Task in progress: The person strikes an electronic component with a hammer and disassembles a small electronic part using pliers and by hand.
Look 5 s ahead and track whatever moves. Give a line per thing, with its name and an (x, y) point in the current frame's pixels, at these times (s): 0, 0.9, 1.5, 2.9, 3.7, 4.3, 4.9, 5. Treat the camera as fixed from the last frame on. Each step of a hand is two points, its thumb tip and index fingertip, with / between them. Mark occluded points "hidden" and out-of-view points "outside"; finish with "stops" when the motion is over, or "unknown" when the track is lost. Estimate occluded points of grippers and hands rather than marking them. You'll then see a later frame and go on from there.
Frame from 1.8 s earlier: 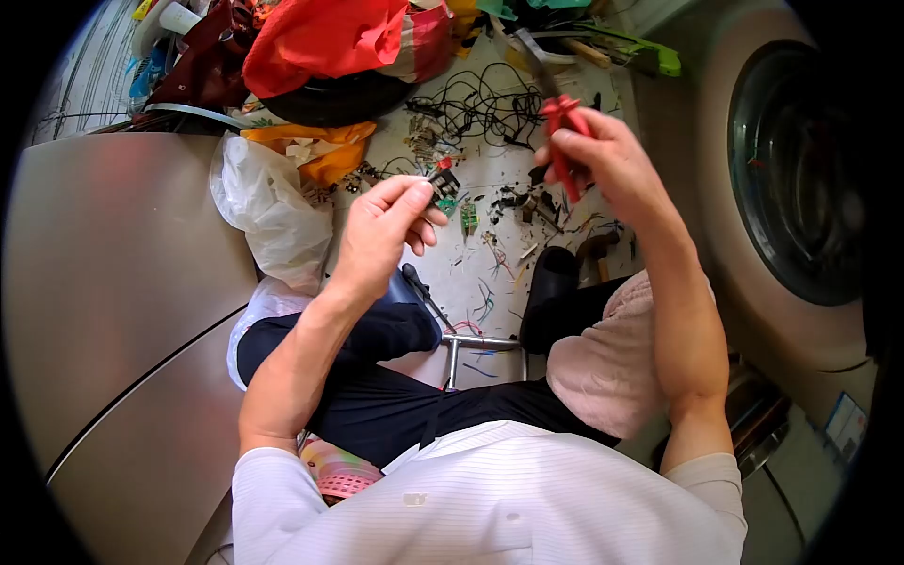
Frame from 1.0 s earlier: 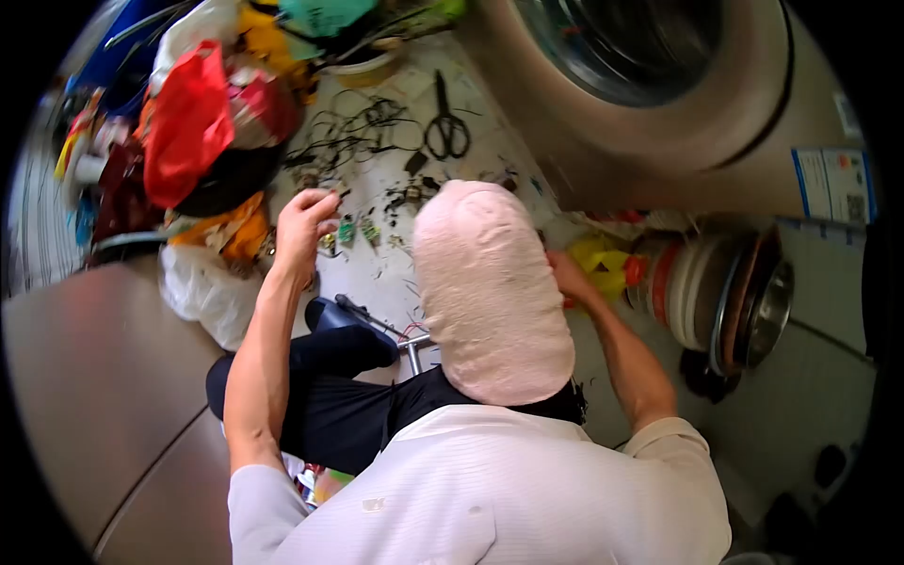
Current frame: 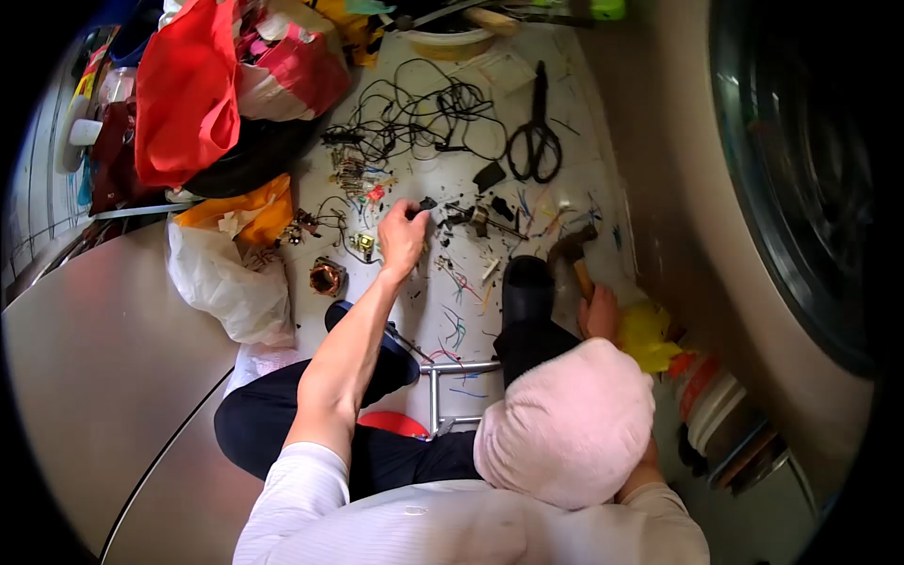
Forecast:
wooden-handled claw hammer: (582, 274) (472, 215) (478, 187) (473, 202) (446, 195) (463, 196) (489, 211) (490, 212)
small black electronic component: (421, 208) (398, 185) (391, 187) (387, 160) (387, 160) (387, 160) (407, 166) (411, 177)
left hand: (426, 212)/(415, 209) (419, 200)/(412, 187) (420, 202)/(415, 189) (424, 187)/(417, 195) (409, 197)/(405, 187) (407, 194)/(407, 189) (415, 178)/(408, 169) (414, 190)/(411, 182)
right hand: (585, 298)/(594, 286) (476, 232)/(484, 218) (471, 206)/(480, 198) (475, 218)/(488, 216) (455, 211)/(469, 203) (463, 214)/(480, 211) (489, 225)/(500, 225) (489, 227)/(501, 225)

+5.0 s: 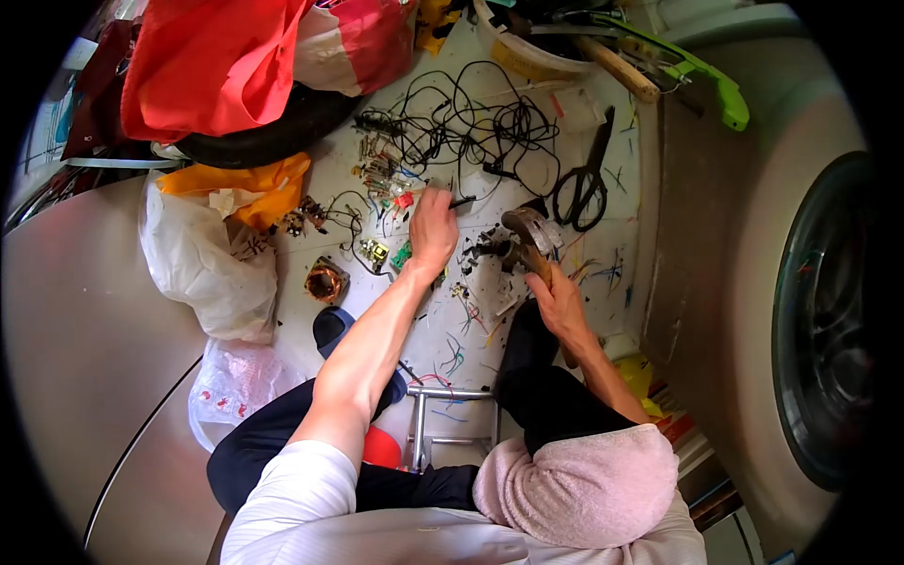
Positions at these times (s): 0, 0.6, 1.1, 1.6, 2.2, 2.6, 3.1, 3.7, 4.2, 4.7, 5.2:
wooden-handled claw hammer: (538, 263) (541, 261) (545, 252) (532, 242) (555, 256) (556, 260) (544, 263) (547, 264) (551, 264) (549, 264) (536, 256)
small black electronic component: (462, 202) (485, 204) (485, 204) (485, 204) (462, 190) (473, 209) (463, 208) (466, 207) (473, 220) (481, 217) (471, 216)
left hand: (451, 209)/(450, 200) (483, 213)/(468, 194) (457, 207)/(457, 191) (455, 216)/(453, 200) (461, 199)/(456, 184) (475, 209)/(480, 211) (462, 220)/(461, 204) (445, 210)/(461, 183) (450, 219)/(471, 206) (469, 222)/(469, 214) (459, 214)/(450, 211)
right hand: (531, 276)/(538, 274) (532, 275)/(539, 272) (534, 264)/(538, 259) (520, 254)/(532, 258) (544, 269)/(549, 276) (545, 276)/(550, 280) (535, 279)/(543, 276) (536, 279)/(545, 274) (540, 279)/(547, 276) (539, 279)/(547, 277) (528, 267)/(536, 264)

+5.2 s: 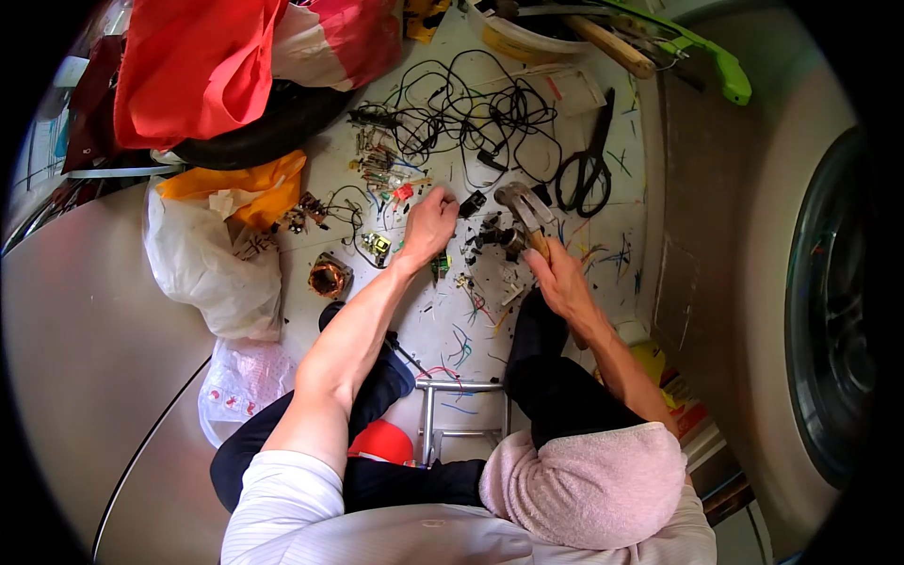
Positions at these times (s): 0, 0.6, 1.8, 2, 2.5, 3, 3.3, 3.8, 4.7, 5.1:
red-handled long-nose pliers: hidden hidden (560, 387) (557, 387) (598, 399) (662, 417) (779, 499) (588, 468) (560, 447) (558, 429)
wooden-handled claw hammer: (538, 243) (552, 235) (609, 287) stops
small black electronic component: (472, 205) (473, 199) (466, 207) (470, 223) (504, 370) (523, 453) (465, 461) (330, 430) (346, 499) (350, 502)
left hand: (459, 203)/(451, 201) (472, 213)/(458, 202) (468, 220)/(471, 184) (463, 238)/(473, 204) (508, 393)/(514, 342) (520, 469)/(534, 435) (437, 477)/(457, 446) (299, 441)/(311, 411) (316, 515)/(338, 484) (332, 518)/(355, 494)
right hand: (530, 255)/(539, 252) (539, 244)/(548, 242) (569, 411)/(575, 407) (548, 420)/(565, 409) (540, 393)/(552, 390) (644, 421)/(638, 415) (749, 522)/(752, 483) (636, 463)/(630, 484) (641, 437)/(640, 461) (611, 429)/(622, 433)

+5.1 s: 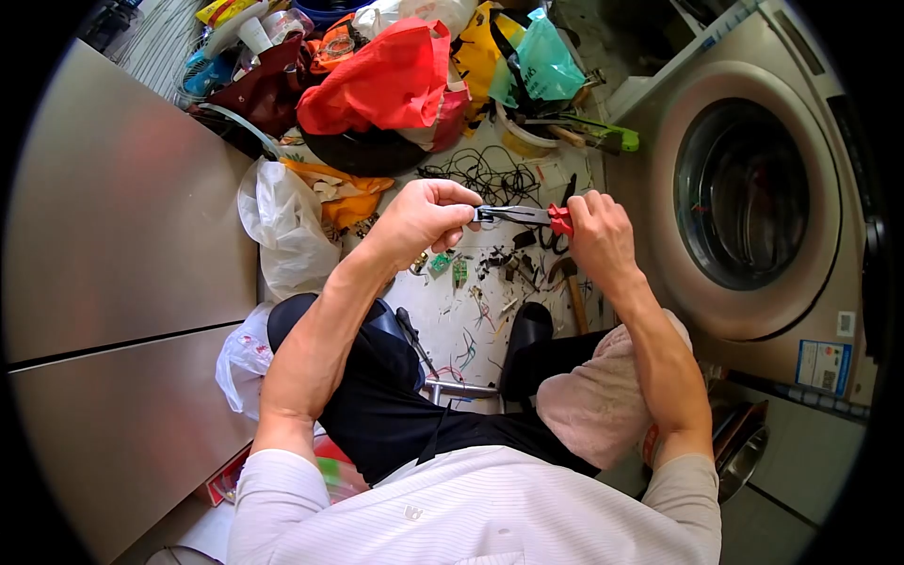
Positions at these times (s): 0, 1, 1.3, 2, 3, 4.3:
red-handled long-nose pliers: (552, 218) (561, 242) (562, 245) (554, 260) (527, 258) (538, 234)
small black electronic component: (479, 215) (484, 214) (488, 226) (535, 319) (532, 345) (472, 216)
left hand: (473, 213)/(484, 207) (478, 212)/(481, 206) (484, 219)/(487, 218) (533, 316)/(539, 307) (532, 345)/(535, 338) (475, 219)/(468, 202)
right hand: (571, 211)/(576, 211) (572, 251)/(582, 247) (580, 252)/(585, 252) (577, 266)/(575, 265) (554, 264)/(552, 264) (553, 245)/(552, 240)

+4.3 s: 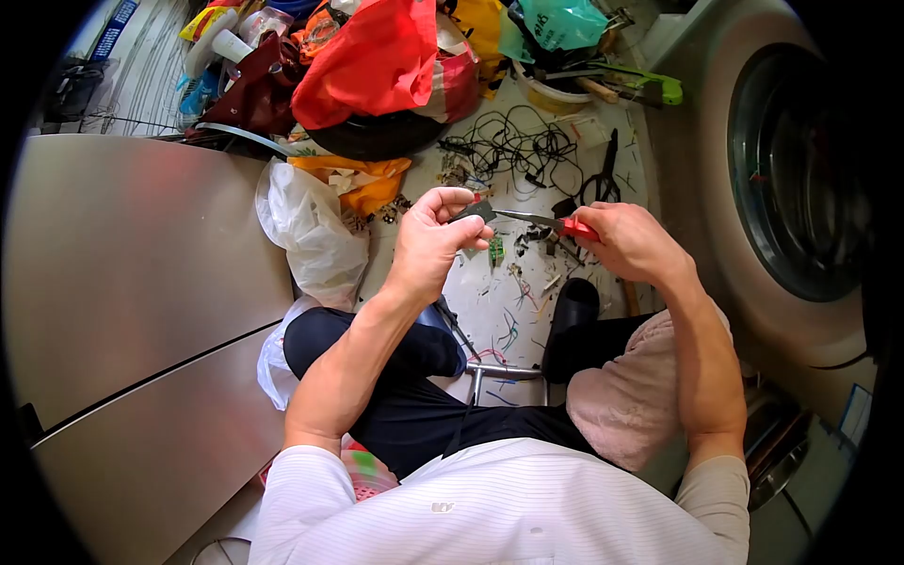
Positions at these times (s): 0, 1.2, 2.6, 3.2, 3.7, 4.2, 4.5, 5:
red-handled long-nose pliers: (562, 225) (567, 200) (547, 233) (549, 231) (548, 230) (552, 234) (549, 227) (538, 230)
small black electronic component: (476, 213) (484, 211) (460, 195) (466, 196) (473, 187) (464, 199) (458, 196) (461, 190)
left hand: (478, 219)/(471, 195) (469, 212)/(477, 200) (459, 207)/(454, 184) (468, 207)/(462, 183) (477, 196)/(471, 182) (450, 183)/(468, 197) (449, 184)/(469, 199) (452, 178)/(467, 190)
right hand: (580, 239)/(581, 230) (600, 193)/(590, 169) (561, 252)/(568, 246) (560, 251)/(566, 245) (552, 247)/(562, 249) (557, 245)/(565, 245) (551, 241)/(562, 238) (544, 251)/(553, 245)

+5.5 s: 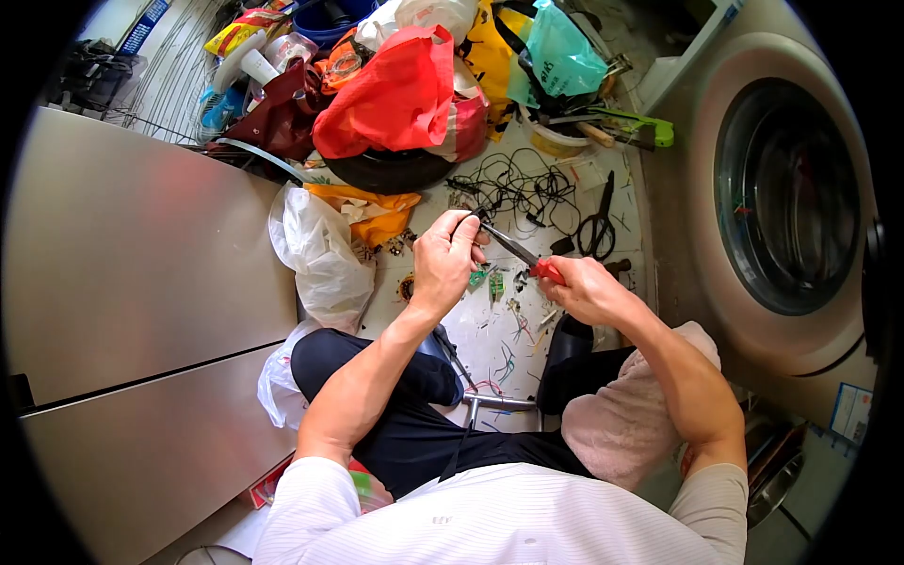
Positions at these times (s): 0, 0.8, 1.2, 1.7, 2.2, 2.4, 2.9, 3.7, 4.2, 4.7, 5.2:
red-handled long-nose pliers: (538, 266) (535, 270) (539, 268) (533, 265) (536, 263) (532, 266) (518, 277) (502, 283) (505, 289) (501, 259) (485, 260)
small black electronic component: (476, 220) (475, 221) (468, 230) (467, 222) (475, 224) (475, 223) (463, 230) (456, 225) (461, 229) (463, 201) (454, 194)
left hand: (474, 218)/(483, 223) (469, 209)/(466, 238) (457, 214)/(464, 248) (454, 207)/(467, 228) (469, 216)/(480, 237) (470, 211)/(477, 240) (439, 188)/(466, 216) (434, 186)/(465, 211) (444, 187)/(471, 217) (432, 183)/(471, 189) (422, 181)/(459, 188)
right hand: (547, 286)/(555, 282) (539, 287)/(546, 291) (542, 278)/(549, 276) (539, 282)/(546, 278) (541, 278)/(550, 273) (537, 282)/(546, 277) (518, 296)/(530, 291) (494, 310)/(507, 316) (493, 313)/(506, 323) (490, 282)/(500, 295) (476, 283)/(486, 289)

